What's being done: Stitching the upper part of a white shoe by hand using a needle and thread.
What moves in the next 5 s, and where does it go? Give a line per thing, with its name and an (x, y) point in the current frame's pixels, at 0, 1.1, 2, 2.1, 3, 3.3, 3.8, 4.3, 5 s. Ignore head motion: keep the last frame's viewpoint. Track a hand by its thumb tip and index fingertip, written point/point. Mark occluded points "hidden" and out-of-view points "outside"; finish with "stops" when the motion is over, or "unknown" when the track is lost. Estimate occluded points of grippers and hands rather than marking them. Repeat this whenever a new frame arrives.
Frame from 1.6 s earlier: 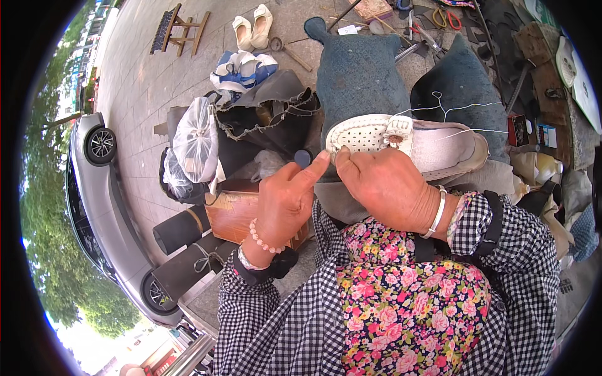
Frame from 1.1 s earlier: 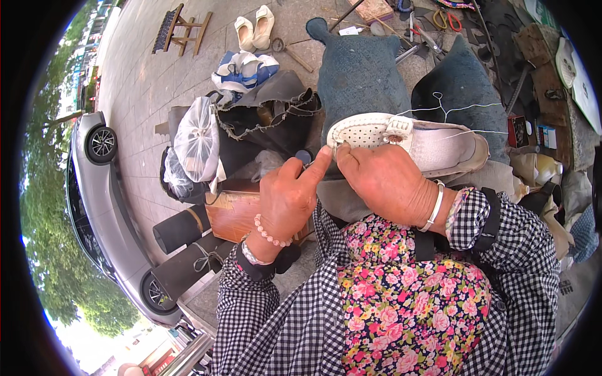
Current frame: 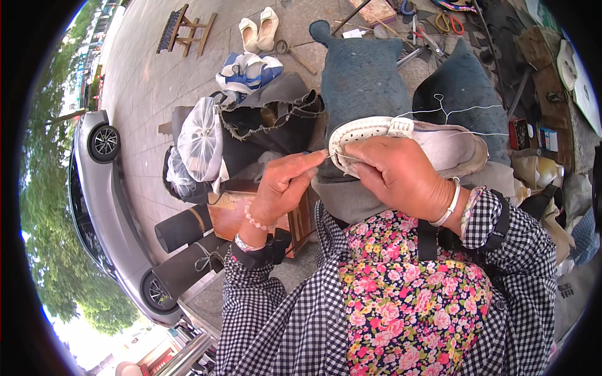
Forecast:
white perforated loafer: (410, 139) (413, 136) (412, 136) (413, 136) (408, 146) (423, 145) (419, 146) (405, 155) (406, 151)
hooked stitching awl needle: (328, 156) (332, 153) (332, 154) hidden hidden hidden hidden (347, 190) (347, 193)
white thread: (445, 113) (445, 112) (443, 111) (442, 111) (383, 183) (363, 204) stops
left hand: (312, 172)/(324, 155) (312, 171)/(325, 153) (311, 177)/(325, 152) (313, 176)/(328, 151) (323, 169)/(332, 150) (346, 197)/(356, 180) (347, 199)/(355, 181) (334, 206)/(342, 192) (336, 207)/(342, 192)
right hand: (362, 169)/(349, 148) (355, 154)/(360, 153) (352, 156)/(346, 148) (352, 157)/(357, 156) (431, 118)/(406, 103) (426, 117)/(405, 112) (416, 150)/(407, 127) (407, 186)/(373, 157) (366, 190)/(357, 167)

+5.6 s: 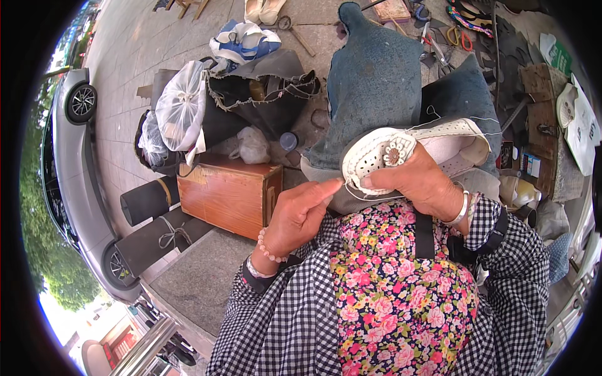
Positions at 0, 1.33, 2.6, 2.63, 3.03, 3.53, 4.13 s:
white perforated loafer: (408, 150) (408, 150) (408, 157) (409, 156) (413, 151) (393, 152) (401, 150)
hooked stitching awl needle: (342, 184) (343, 182) (342, 180) (343, 178) (347, 171) (347, 171) (351, 173)
white thread: (362, 198) (362, 198) (426, 174) (437, 174) (445, 152) (378, 170) (381, 163)
left hand: (328, 198)/(338, 183) (328, 193)/(338, 178) (340, 189)/(343, 185) (340, 187)/(343, 183) (343, 180)/(343, 175) (342, 182)/(344, 176) (347, 183)/(347, 177)
right hand: (366, 182)/(359, 158) (365, 180)/(358, 156) (437, 175)/(431, 152) (452, 174)/(447, 156) (461, 160)/(458, 143) (393, 175)/(394, 173) (392, 158)/(381, 156)

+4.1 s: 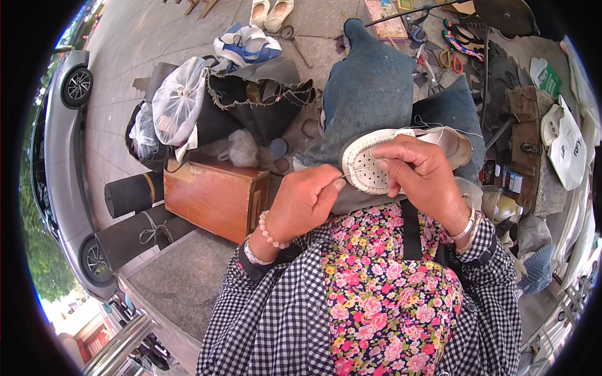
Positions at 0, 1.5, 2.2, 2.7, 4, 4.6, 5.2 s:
white perforated loafer: (391, 156) (393, 184) (410, 151) (417, 149) (414, 152) (414, 154) (398, 166)
hooked stitching awl needle: (343, 176) (327, 181) (293, 234) (297, 207) (287, 169) (219, 171) (314, 185)
white thread: (374, 164) (356, 199) (325, 211) (342, 194) (339, 188) (300, 186) (334, 182)
left hand: (339, 184)/(339, 179) (311, 197)/(322, 180) (294, 234)/(312, 232) (317, 220)/(314, 209) (310, 190)/(313, 200) (225, 186)/(238, 193) (328, 183)/(327, 181)
right hand: (383, 162)/(373, 160) (350, 181)/(340, 178) (356, 193)/(355, 192) (364, 200)/(346, 177) (356, 195)/(350, 176) (371, 190)/(345, 168) (405, 184)/(383, 146)

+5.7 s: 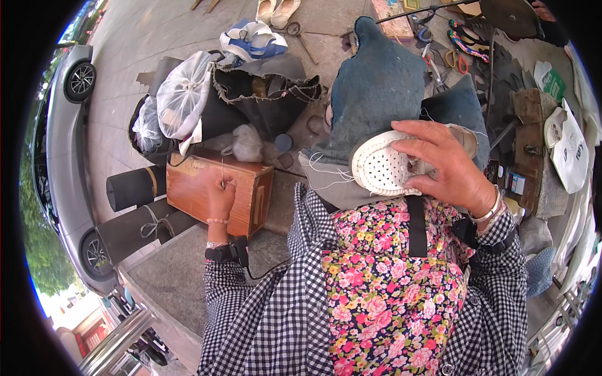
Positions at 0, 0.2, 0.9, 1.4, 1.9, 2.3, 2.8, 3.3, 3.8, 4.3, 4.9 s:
hooked stitching awl needle: (223, 179) (289, 179) (271, 162) (331, 170) (337, 153) (336, 147) (331, 150) (331, 141) (275, 119) hidden hidden
white thread: (325, 171) (325, 171) (306, 164) (347, 164) (352, 154) (351, 152) (352, 160) (337, 169) (318, 153) stops
left hand: (240, 178)/(237, 175) (314, 186)/(308, 167) (279, 164)/(275, 154) (358, 178)/(353, 153) (360, 162)/(362, 149) (361, 160)/(361, 152) (362, 160)/(352, 160) (358, 154)/(349, 157) (257, 148)/(265, 122) (137, 338)/(198, 288) (91, 354)/(114, 366)
right hand: (414, 183)/(398, 146) (417, 180)/(403, 142) (432, 160)/(422, 140) (434, 165)/(407, 147) (436, 162)/(393, 146) (430, 170)/(393, 148) (429, 158)/(387, 146) (420, 161)/(385, 145) (428, 166)/(395, 145) (422, 160)/(385, 145) (432, 143)/(390, 135)

